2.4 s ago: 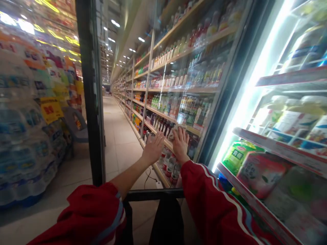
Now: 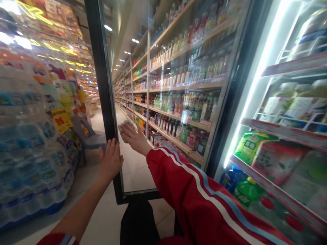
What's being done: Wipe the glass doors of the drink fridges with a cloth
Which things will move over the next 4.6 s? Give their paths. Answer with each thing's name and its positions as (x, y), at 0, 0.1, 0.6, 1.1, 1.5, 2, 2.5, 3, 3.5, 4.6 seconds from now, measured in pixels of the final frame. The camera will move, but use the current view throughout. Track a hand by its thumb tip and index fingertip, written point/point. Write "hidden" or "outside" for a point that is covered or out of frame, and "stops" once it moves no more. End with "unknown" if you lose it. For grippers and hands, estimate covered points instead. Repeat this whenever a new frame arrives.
small grey-white cloth: (125, 128) (125, 133) (125, 128) (140, 124) (147, 121) (151, 126) (160, 130) (167, 130) (167, 128) (163, 123)
left hand: (121, 154)/(119, 141) (121, 155)/(118, 141) (123, 151)/(120, 137) (131, 146)/(129, 132) (135, 138)/(131, 125) (139, 139)/(136, 126) (151, 138)/(149, 126) (158, 139)/(157, 127) unknown
right hand: (127, 138)/(121, 134) (127, 143)/(121, 140) (128, 138)/(121, 136) (141, 133)/(135, 127) (147, 130)/(142, 124) (151, 135)/(146, 130) (160, 139)/(155, 133) (164, 140)/(161, 131) (165, 137)/(160, 129) (162, 133)/(157, 126)

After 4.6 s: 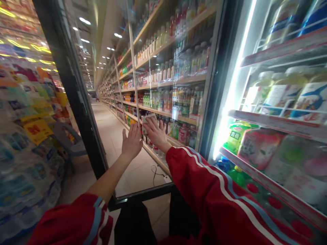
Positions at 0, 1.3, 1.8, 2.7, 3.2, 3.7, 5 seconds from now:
small grey-white cloth: (149, 122) (118, 133) (133, 128) (153, 126) (159, 128) (165, 128) (180, 127)
left hand: (142, 139)/(141, 126) (115, 147)/(110, 134) (122, 143)/(118, 130) (147, 139)/(147, 126) (149, 140)/(150, 127) (155, 139)/(156, 127) (172, 141)/(174, 131)
right hand: (148, 133)/(143, 125) (120, 143)/(112, 139) (134, 138)/(127, 132) (151, 136)/(146, 129) (158, 138)/(152, 130) (165, 136)/(159, 129) (179, 136)/(175, 128)

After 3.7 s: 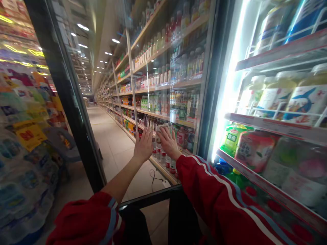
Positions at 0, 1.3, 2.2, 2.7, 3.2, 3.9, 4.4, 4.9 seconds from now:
small grey-white cloth: (162, 131) (178, 130) (183, 138) (185, 140) (186, 143) (192, 134) (197, 124) (184, 131)
left hand: (152, 143)/(153, 131) (169, 145)/(172, 134) (175, 146)/(178, 136) (177, 147)/(179, 137) (179, 149)/(182, 139) (181, 148)/(185, 138) (184, 141)/(188, 132) (177, 138)/(181, 129)
right hand: (162, 140)/(156, 133) (176, 139)/(172, 132) (182, 145)/(178, 138) (184, 150)/(179, 142) (184, 152)/(180, 144) (193, 140)/(189, 132) (198, 131)/(194, 121) (182, 139)/(181, 127)

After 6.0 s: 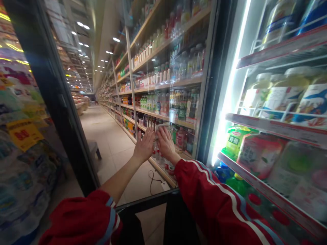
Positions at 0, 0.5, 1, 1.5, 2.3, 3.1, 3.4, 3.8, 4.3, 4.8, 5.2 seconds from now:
small grey-white cloth: (161, 131) (155, 129) (146, 132) (137, 136) (123, 130) (111, 129) (114, 141) (122, 134) (136, 137) (146, 138) (154, 133)
left hand: (152, 144)/(155, 133) (139, 149)/(140, 136) (130, 153)/(131, 139) unknown
right hand: (160, 140)/(157, 131) (152, 138)/(149, 130) (145, 142)/(140, 134) (135, 145)/(130, 138) (122, 142)/(116, 134) (111, 142)/(105, 135) (116, 151)/(108, 145) (123, 146)/(115, 139) (136, 147)/(130, 140) (145, 148)/(140, 140) (153, 144)/(147, 136)

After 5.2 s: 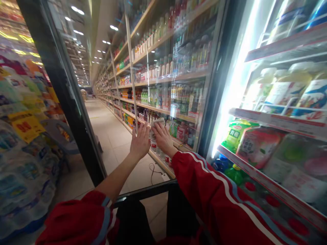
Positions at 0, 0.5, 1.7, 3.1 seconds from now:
small grey-white cloth: (158, 126) (163, 124) (175, 125) (164, 118)
left hand: (149, 139)/(150, 127) (154, 137)/(156, 125) (165, 137)/(168, 125) (140, 131)/(139, 117)
right hand: (157, 136)/(151, 128) (162, 133)/(157, 125) (175, 133)/(171, 125) (162, 126)/(158, 117)

